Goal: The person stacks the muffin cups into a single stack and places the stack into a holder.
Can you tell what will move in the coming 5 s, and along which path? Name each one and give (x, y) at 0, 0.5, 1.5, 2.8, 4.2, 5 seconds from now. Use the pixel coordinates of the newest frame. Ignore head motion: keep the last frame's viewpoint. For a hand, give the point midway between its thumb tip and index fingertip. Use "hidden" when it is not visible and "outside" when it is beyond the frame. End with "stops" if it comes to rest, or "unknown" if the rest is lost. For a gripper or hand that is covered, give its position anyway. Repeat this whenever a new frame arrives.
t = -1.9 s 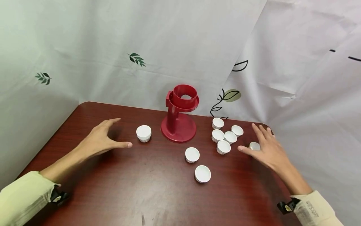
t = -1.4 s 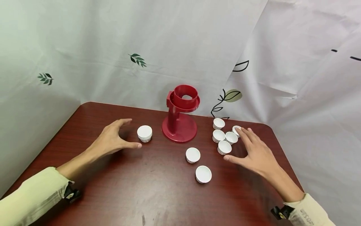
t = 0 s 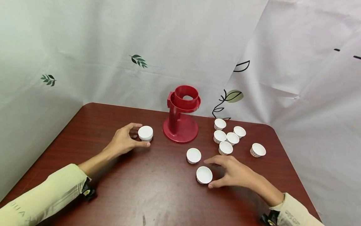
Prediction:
white paper muffin cup: (146, 134) (146, 134) (147, 135) (157, 142) (162, 145) (162, 146)
white paper muffin cup: (204, 175) (204, 175) (202, 178) (193, 167) (181, 149) (171, 141)
left hand: (142, 136) (144, 135) (146, 137) (156, 144) (161, 148) (162, 149)
right hand: (205, 176) (201, 178) (199, 181) (191, 169) (177, 151) (167, 143)

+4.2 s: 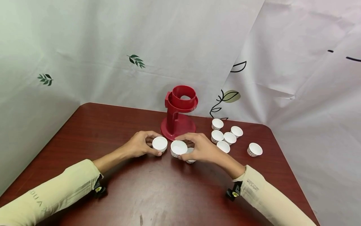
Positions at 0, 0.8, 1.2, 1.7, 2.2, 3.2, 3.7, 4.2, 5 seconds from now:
white paper muffin cup: (179, 149) (169, 141) (165, 140) (163, 141) (162, 143) stops
right hand: (175, 150) (164, 143) (160, 141) (157, 144) stops

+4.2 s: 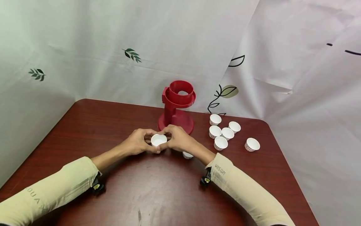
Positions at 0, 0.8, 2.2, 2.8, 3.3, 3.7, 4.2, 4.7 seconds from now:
right hand: (154, 143) (154, 143) (178, 141) (184, 144) (184, 149) (183, 153) stops

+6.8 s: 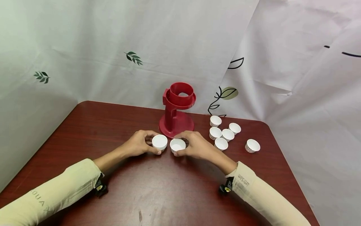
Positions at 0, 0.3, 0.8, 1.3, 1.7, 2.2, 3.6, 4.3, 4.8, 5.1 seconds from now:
white paper muffin cup: (178, 146) (175, 143) (174, 140) (170, 138) (167, 137) (164, 137) (160, 140) stops
right hand: (171, 148) (168, 145) (166, 141) (164, 138) (161, 138) (157, 138) (153, 142) stops

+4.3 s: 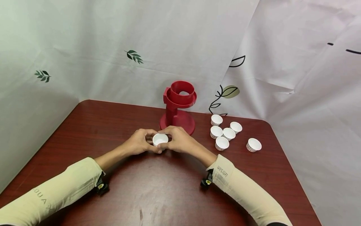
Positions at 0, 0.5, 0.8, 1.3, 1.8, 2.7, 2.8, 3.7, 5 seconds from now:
right hand: (153, 141) (154, 141) (154, 141) (154, 142) (157, 142) (168, 138) (170, 138) (179, 137) (195, 135)

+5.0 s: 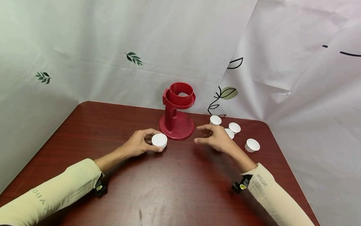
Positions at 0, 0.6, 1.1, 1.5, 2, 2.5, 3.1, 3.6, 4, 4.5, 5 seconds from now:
white paper muffin cup: (220, 144) (220, 144) (220, 144) (220, 144) (220, 144) (220, 144) (219, 145) (216, 146) (213, 147) (209, 146) (204, 143)
right hand: (194, 135) (200, 136) (206, 136) (211, 135) (216, 137) (216, 141) (215, 146) (212, 147) (210, 147) (204, 148) (201, 144)

